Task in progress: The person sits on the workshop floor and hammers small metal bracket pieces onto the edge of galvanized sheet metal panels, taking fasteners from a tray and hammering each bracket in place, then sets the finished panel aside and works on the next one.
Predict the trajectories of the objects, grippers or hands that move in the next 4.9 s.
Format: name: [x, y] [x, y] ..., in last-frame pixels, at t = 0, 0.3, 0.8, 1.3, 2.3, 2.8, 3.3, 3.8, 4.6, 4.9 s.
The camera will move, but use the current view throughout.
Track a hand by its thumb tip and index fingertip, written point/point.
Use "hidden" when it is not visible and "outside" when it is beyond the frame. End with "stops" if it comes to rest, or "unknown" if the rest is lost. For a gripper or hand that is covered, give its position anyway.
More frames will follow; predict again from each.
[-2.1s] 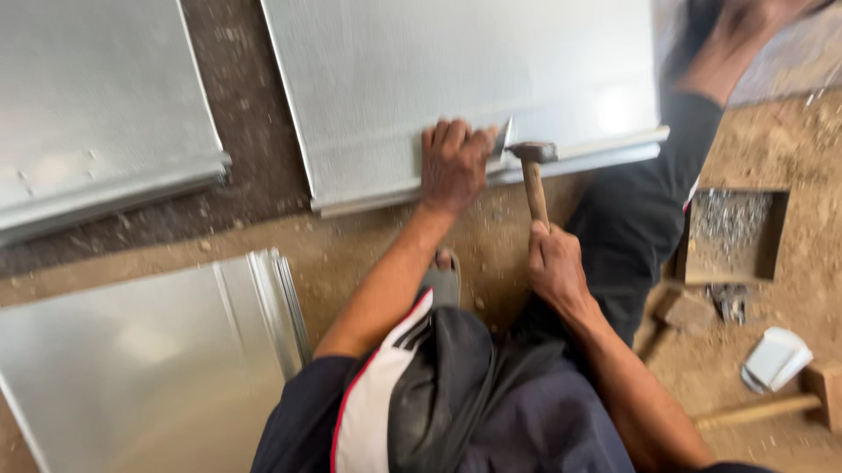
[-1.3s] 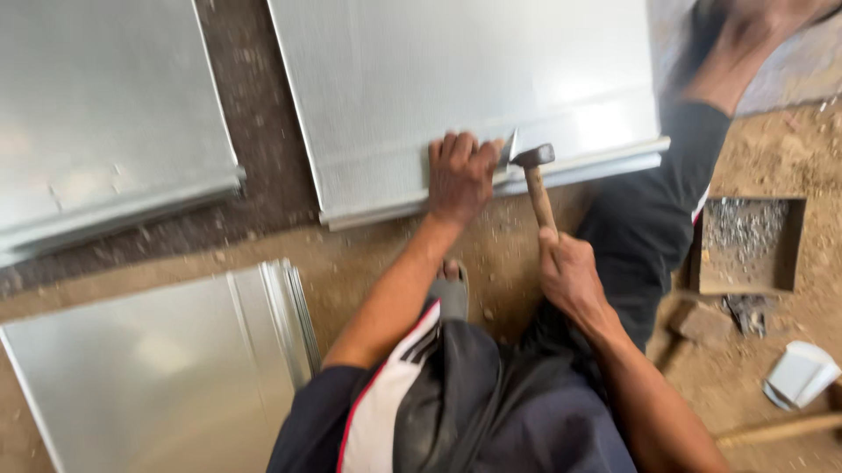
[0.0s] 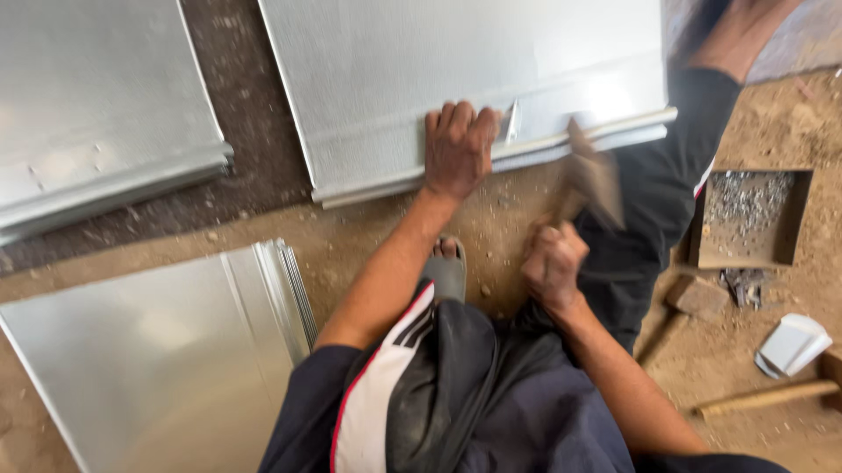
wooden-handled cross-peen hammer: [579, 191] [615, 218] [557, 162] [638, 196] [558, 175] [602, 165] [561, 155] [511, 225] [517, 231] [517, 231]
left hand: [492, 124]/[491, 122] [491, 125]/[492, 123] [494, 120]/[490, 120] [492, 125]/[494, 119] [495, 123]/[494, 118] [489, 176]/[468, 110] [480, 183]/[462, 123] [519, 154]/[505, 100] [502, 184]/[505, 167] [481, 159]/[482, 146]
right hand: [542, 220]/[532, 236] [553, 229]/[536, 247] [547, 204]/[541, 237] [570, 232]/[550, 255] [549, 210]/[551, 238] [588, 182]/[566, 222] [568, 171]/[557, 210] [510, 244]/[521, 264] [730, 195]/[732, 194] [776, 204]/[764, 213]

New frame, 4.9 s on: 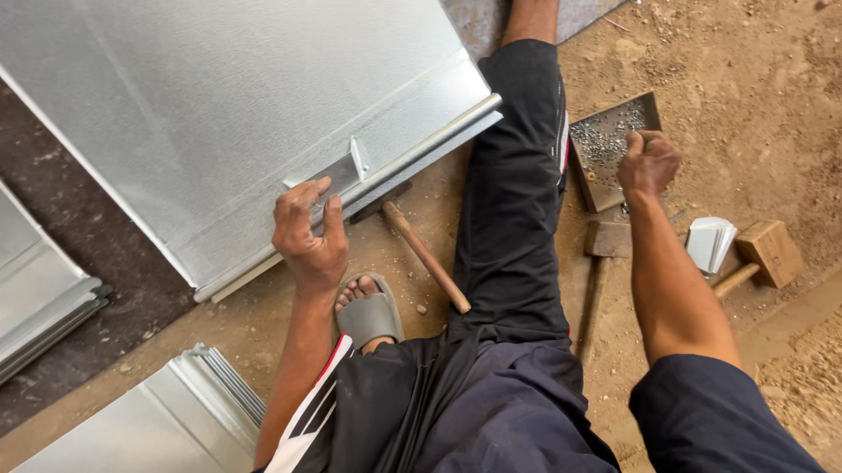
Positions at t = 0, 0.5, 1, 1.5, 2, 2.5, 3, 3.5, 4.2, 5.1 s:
wooden-handled cross-peen hammer: [417, 247] [417, 247] [417, 247] [417, 247] [415, 247] [451, 230] [408, 179] [409, 171] [414, 168] [410, 177]
galvanized sheet panel with rolled edge: [243, 116] [243, 116] [257, 123] [226, 119] [250, 131] [246, 143] [222, 155] stops
left hand: [337, 198]/[329, 187] [372, 202]/[328, 157] [354, 197]/[334, 149] [337, 197]/[328, 140] [341, 197]/[331, 147] [345, 201]/[340, 157] [393, 208]/[340, 158] [387, 198]/[343, 156] stops
right hand: [635, 129]/[630, 140] [625, 134]/[646, 139] [409, 212]/[409, 203] [400, 195]/[397, 192] [388, 229]/[406, 195] [456, 283]/[475, 282] [428, 223]/[442, 250] stops

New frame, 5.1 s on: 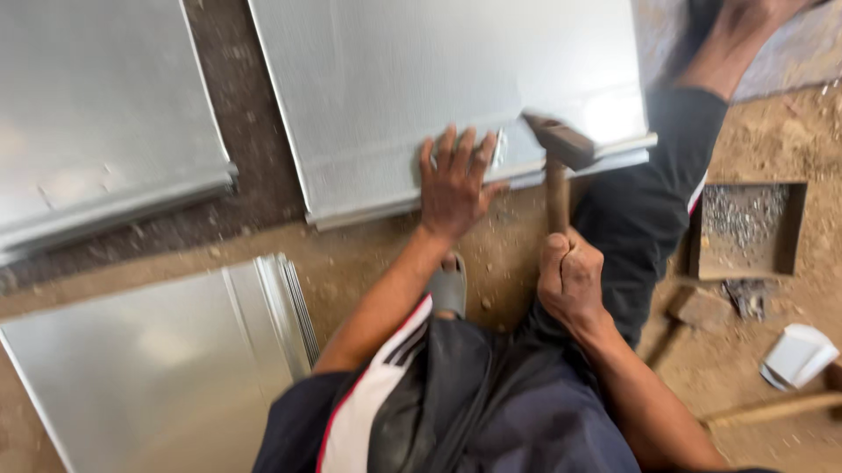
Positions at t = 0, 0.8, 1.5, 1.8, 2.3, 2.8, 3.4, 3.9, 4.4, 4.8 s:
wooden-handled cross-peen hammer: [558, 177] [549, 170] [605, 199] [586, 184] [541, 167] [532, 178] [503, 245] stops
galvanized sheet panel with rolled edge: [455, 92] [455, 92] [455, 92] [455, 92] [455, 92] [455, 92] [486, 78] [489, 84] [487, 91] [497, 88]
small folded metal bracket: [493, 151] [493, 151] [493, 151] [493, 151] [493, 151] [493, 151] [511, 145] [494, 149] [494, 149] [511, 138]
left hand: [504, 188]/[492, 135] [506, 187]/[489, 135] [505, 188]/[491, 137] [505, 188]/[488, 135] [503, 193]/[486, 138] [504, 188]/[489, 136] [507, 193]/[494, 134] [479, 183]/[442, 132] [448, 207]/[441, 182] [463, 202]/[460, 178]
right hand: [549, 225]/[551, 253] [550, 229]/[548, 252] [569, 230]/[559, 256] [568, 226]/[557, 253] [549, 224]/[556, 254] [561, 223]/[560, 253] [577, 241]/[594, 219] [715, 217]/[712, 212] [747, 234]/[750, 223] [602, 208]/[603, 204]

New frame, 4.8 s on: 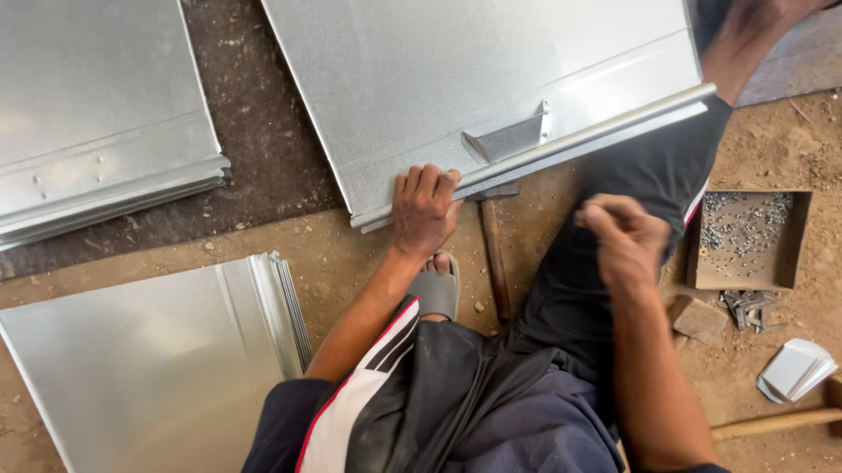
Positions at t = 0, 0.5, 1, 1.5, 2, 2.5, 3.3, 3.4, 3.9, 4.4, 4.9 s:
wooden-handled cross-peen hammer: [492, 244] [492, 244] [492, 244] [492, 244] [492, 244] [492, 244] [546, 241] [543, 206] [517, 199] [541, 214] [532, 198]
galvanized sheet panel with rolled edge: [493, 87] [467, 90] [491, 78] [519, 96] [494, 89] [489, 87] [477, 93] stops
small folded metal bracket: [509, 138] [516, 141] [510, 137] [531, 116] [516, 139] stops
left hand: [460, 201]/[457, 177] [467, 203]/[461, 177] [459, 196]/[455, 171] [466, 203]/[457, 166] [464, 202]/[461, 174] [478, 201]/[461, 173] [508, 137]/[507, 133] [508, 134]/[507, 131] [507, 132]/[506, 126] [506, 131]/[502, 127] [501, 133]/[499, 122]
right hand: [600, 211]/[601, 207] [808, 239]/[807, 234] [538, 226]/[538, 220] [496, 180]/[502, 171] [535, 173]/[533, 170] [523, 197]/[525, 199] [541, 268]/[551, 280] [549, 248]/[553, 277] [532, 233]/[540, 254] [534, 239]/[538, 257] [538, 229]/[534, 270]

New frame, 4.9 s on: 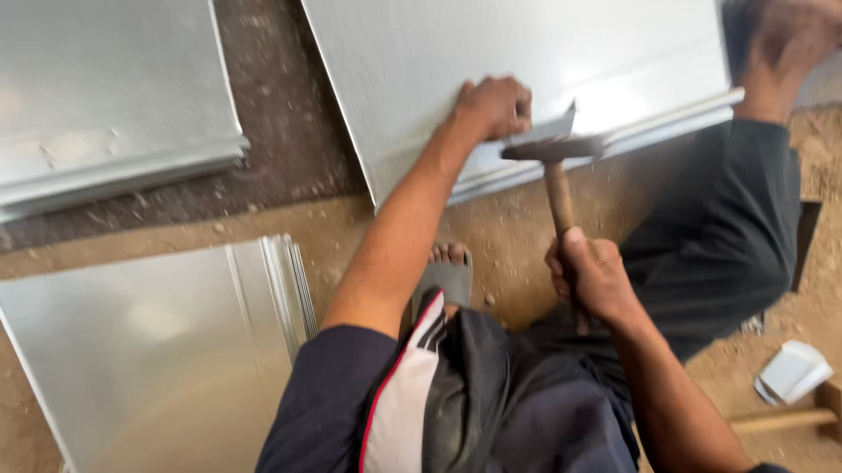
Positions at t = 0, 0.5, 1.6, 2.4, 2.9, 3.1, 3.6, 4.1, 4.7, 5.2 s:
wooden-handled cross-peen hammer: [559, 194] [536, 182] [610, 281] [545, 187] [542, 187] [541, 189] [554, 256] stops
galvanized sheet panel with rolled edge: [526, 79] [526, 79] [526, 79] [526, 79] [526, 79] [526, 79] [526, 79] [526, 79] [526, 79] [540, 17]
left hand: [523, 129]/[522, 118] [524, 132]/[519, 120] [527, 132]/[521, 120] [520, 133]/[516, 117] [522, 134]/[516, 119] [521, 134]/[515, 119] [519, 127]/[513, 114] [515, 133]/[507, 127] [519, 131]/[512, 127] [481, 196]/[484, 173]
right hand: [561, 226]/[553, 266] [550, 232]/[551, 254] [563, 249]/[556, 263] [554, 228]/[558, 251] [558, 228]/[566, 252] [554, 228]/[564, 255] [604, 241]/[619, 221] [740, 233]/[737, 227] [760, 251]/[756, 249] [580, 223]/[581, 219]

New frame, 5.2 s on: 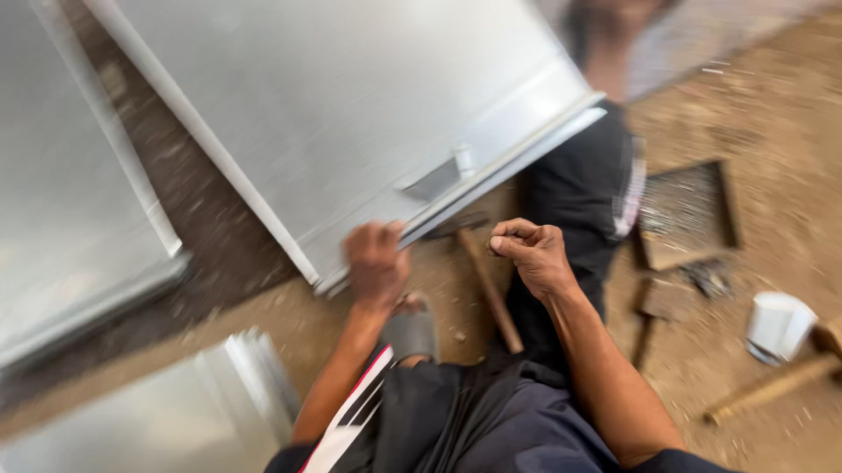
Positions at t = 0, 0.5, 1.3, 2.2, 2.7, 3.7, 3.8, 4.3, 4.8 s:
wooden-handled cross-peen hammer: [484, 276] [484, 276] [493, 287] [429, 219] [424, 216] [478, 237] [481, 271] [431, 214] [425, 224]
galvanized sheet panel with rolled edge: [353, 112] [355, 142] [336, 157] [305, 197] stops
small folded metal bracket: [437, 177] [423, 178] [412, 189] [387, 202] stops
right hand: [504, 243]/[504, 239] [442, 235]/[441, 229] [494, 312]/[512, 320] [467, 245]/[479, 265] [461, 255]/[483, 275] [480, 265]/[483, 279] [486, 283]/[487, 288] [466, 245]/[487, 270] [455, 250]/[476, 271]

